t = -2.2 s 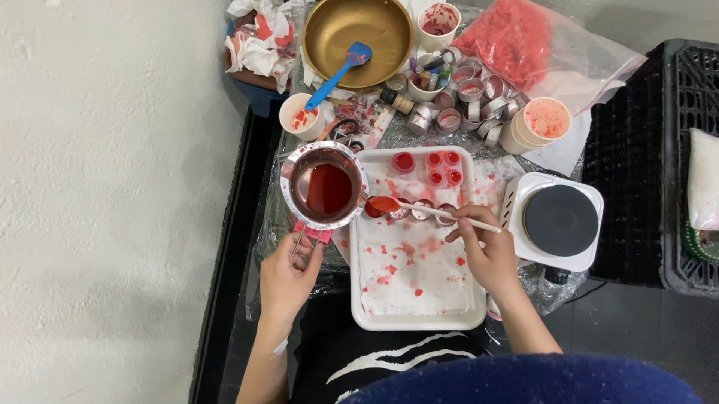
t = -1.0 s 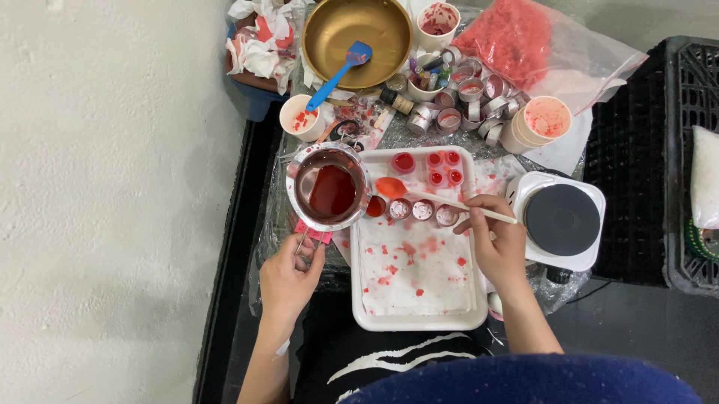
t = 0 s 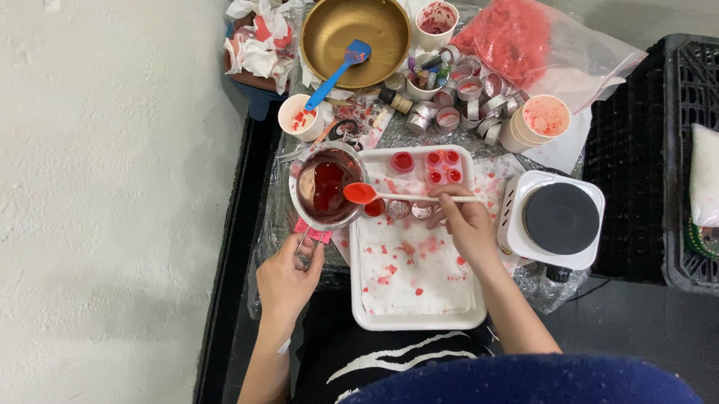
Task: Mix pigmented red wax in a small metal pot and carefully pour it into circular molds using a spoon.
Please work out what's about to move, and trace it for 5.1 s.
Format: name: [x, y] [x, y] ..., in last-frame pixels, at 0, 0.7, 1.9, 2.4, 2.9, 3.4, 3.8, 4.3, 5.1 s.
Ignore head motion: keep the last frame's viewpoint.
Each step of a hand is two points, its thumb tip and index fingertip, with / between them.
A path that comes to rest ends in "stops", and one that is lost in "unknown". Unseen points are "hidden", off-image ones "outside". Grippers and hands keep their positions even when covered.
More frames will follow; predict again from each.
small metal pot with wire handle: [330, 186] [328, 185] [350, 185] [354, 184] [353, 184] [352, 184] [353, 184] [380, 191] [378, 188]
long-handled white spoon coated in red wax: [410, 198] [430, 208] [413, 202] [457, 218] [451, 223] [458, 220] [468, 217] [434, 217] [475, 227]
left hand: [322, 247]/[310, 244] [320, 246]/[308, 242] [333, 247]/[322, 240] [336, 245]/[325, 240] [336, 246]/[325, 239] [335, 247]/[323, 240] [340, 247]/[328, 243] [361, 250]/[350, 244] [360, 247]/[349, 238]
right hand: [444, 196]/[431, 197] [458, 215]/[447, 210] [448, 200]/[438, 200] [493, 223]/[481, 221] [479, 237]/[468, 230] [487, 232]/[477, 225] [508, 229]/[493, 223] [459, 226]/[446, 219] [516, 244]/[500, 235]

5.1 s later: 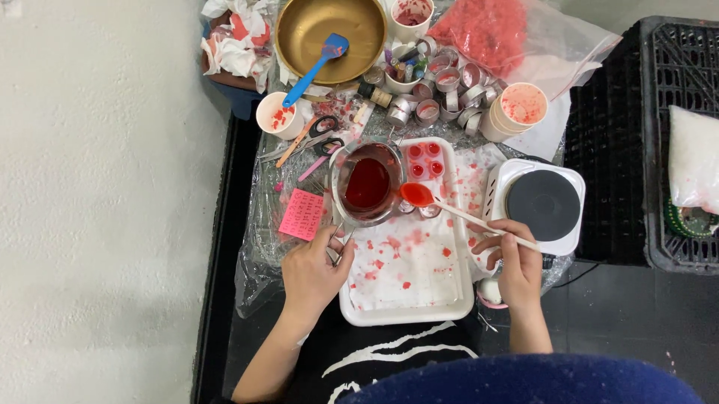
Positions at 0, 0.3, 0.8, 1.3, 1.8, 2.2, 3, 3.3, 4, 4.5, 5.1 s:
small metal pot with wire handle: [367, 182] [368, 181] [369, 181] [373, 180] [374, 180] [376, 179] [381, 180] [387, 178] [396, 180] stops
long-handled white spoon coated in red wax: [467, 218] [470, 222] [468, 222] [429, 196] [441, 201] [487, 220] [486, 236] [490, 227] [460, 217] [496, 237] [493, 239]
left hand: [351, 243]/[340, 234] [351, 243]/[340, 233] [352, 242]/[341, 233] [354, 241]/[343, 232] [355, 241]/[343, 232] [355, 241]/[343, 233] [359, 239]/[349, 230] [363, 238]/[352, 229] [370, 240]/[364, 227] [373, 239]/[366, 221] [374, 238]/[369, 222]
right hand: [509, 233]/[492, 225] [505, 242]/[490, 230] [502, 244]/[488, 232] [457, 213]/[444, 204] [479, 208]/[462, 204] [530, 234]/[510, 228] [514, 261]/[502, 249] [528, 245]/[512, 235] [499, 228]/[480, 223] [532, 252]/[515, 243] [524, 265]/[511, 253]

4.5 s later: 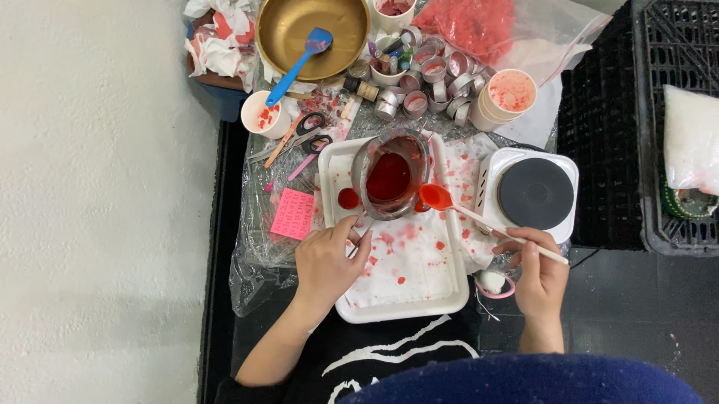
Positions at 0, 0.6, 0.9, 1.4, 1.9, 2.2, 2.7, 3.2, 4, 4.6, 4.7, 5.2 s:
small metal pot with wire handle: [391, 174] [393, 174] [392, 174] [386, 177] [340, 177] [341, 177] [344, 175] [347, 174] [346, 175] [340, 174] [339, 173] [327, 178]
long-handled white spoon coated in red wax: [492, 227] [489, 230] [491, 229] [439, 205] [383, 190] [383, 190] [386, 189] [400, 187] [459, 206] [466, 218] stops
left hand: [367, 235]/[359, 217] [368, 234]/[362, 218] [368, 235]/[362, 216] [363, 242]/[352, 230] [332, 243]/[319, 232] [332, 243]/[319, 232] [335, 241]/[323, 230] [337, 239]/[324, 231] [334, 238]/[321, 228] [331, 238]/[318, 230] [330, 238]/[317, 231] [320, 242]/[304, 232]
right hand: [529, 241]/[512, 232] [521, 254]/[508, 242] [521, 251]/[507, 241] [471, 225]/[469, 201] [437, 198]/[441, 194] [435, 202]/[437, 198] [413, 214]/[419, 176] [428, 204]/[420, 195] [509, 214]/[495, 212] [508, 233]/[495, 226] [505, 238]/[491, 232] [499, 241]/[488, 234]

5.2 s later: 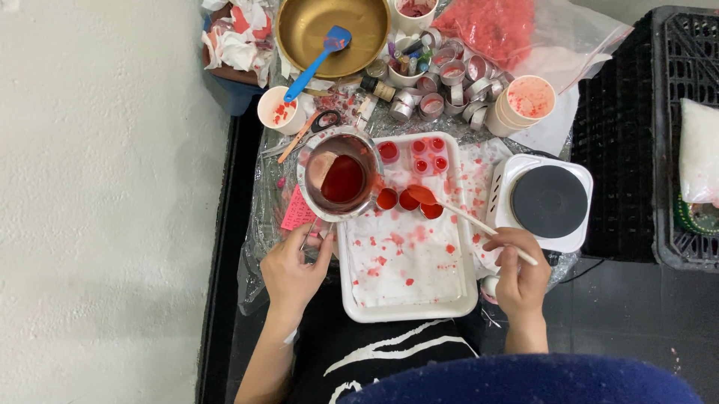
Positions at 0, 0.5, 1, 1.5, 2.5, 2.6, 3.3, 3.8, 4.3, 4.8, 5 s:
small metal pot with wire handle: [339, 174] [330, 175] [344, 176] [344, 176] [345, 175] [345, 175] [338, 174] [322, 172] stops
long-handled white spoon coated in red wax: [472, 221] [417, 201] [399, 197] [435, 204] [448, 214] [448, 216] [403, 181] [386, 185] [422, 198] [421, 206] [422, 207]
left hand: [328, 237]/[314, 227] [323, 238]/[309, 230] [332, 238]/[319, 230] [330, 236]/[317, 229] [331, 237]/[318, 229] [330, 236]/[318, 229] [325, 236]/[312, 229] [312, 233]/[299, 227] stops
right hand: [508, 245]/[497, 237] [463, 223]/[451, 214] [441, 199]/[430, 198] [483, 212]/[469, 208] [489, 233]/[477, 228] [489, 234]/[476, 228] [442, 201]/[429, 190] [434, 186]/[419, 184] [469, 207]/[454, 202] [465, 226]/[449, 217] [464, 229]/[449, 221]

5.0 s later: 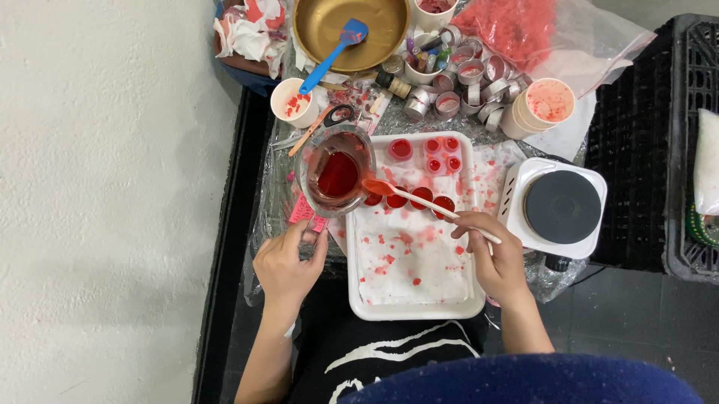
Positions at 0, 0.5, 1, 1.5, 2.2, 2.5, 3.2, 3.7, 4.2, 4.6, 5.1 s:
small metal pot with wire handle: [336, 169] [332, 169] [361, 169] [371, 172] [369, 171] [369, 171] [371, 171] [373, 168] [394, 167] stops
long-handled white spoon coated in red wax: [431, 206] [421, 202] [421, 185] [431, 203] [461, 211] [457, 213] [420, 191] [433, 192] [484, 207] [481, 213] [476, 210]
left hand: [321, 231]/[310, 225] [321, 230]/[309, 224] [338, 232]/[329, 220] [346, 230]/[336, 221] [346, 230]/[335, 220] [346, 229]/[335, 221] [346, 228]/[336, 219] [348, 227]/[338, 217] [365, 225]/[355, 218] stops
right hand: [473, 230]/[458, 221] [466, 219]/[453, 211] [455, 210]/[446, 200] [480, 214]/[465, 209] [508, 235]/[495, 226] [501, 241]/[489, 232] [454, 218]/[445, 208] [481, 205]/[467, 200] [534, 228]/[519, 219] [523, 243]/[512, 232] [513, 241]/[502, 230]

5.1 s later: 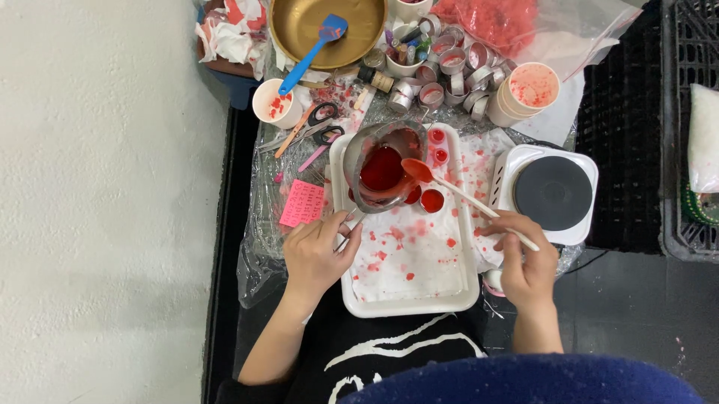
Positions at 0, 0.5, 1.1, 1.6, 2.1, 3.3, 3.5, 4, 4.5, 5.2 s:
small metal pot with wire handle: [385, 165] [386, 167] [385, 166] [385, 165] [385, 164] [405, 164] [410, 167] stops
long-handled white spoon coated in red wax: [470, 201] [439, 195] [475, 206] [474, 211] [467, 202] [486, 213] [495, 220] [495, 225] [481, 210] [479, 210]
left hand: [357, 225]/[345, 216] [357, 226]/[347, 217] [357, 224]/[347, 216] [356, 222]/[347, 216] [357, 222]/[346, 216] [370, 223]/[361, 211] stops
right hand: [508, 231]/[497, 220] [485, 208]/[471, 201] [521, 231]/[510, 220] [515, 243]/[503, 231] [506, 233]/[495, 222] [539, 235]/[523, 226] [547, 244]/[530, 235] [541, 258]/[528, 246] [520, 245]/[508, 233] [528, 230]/[512, 220]

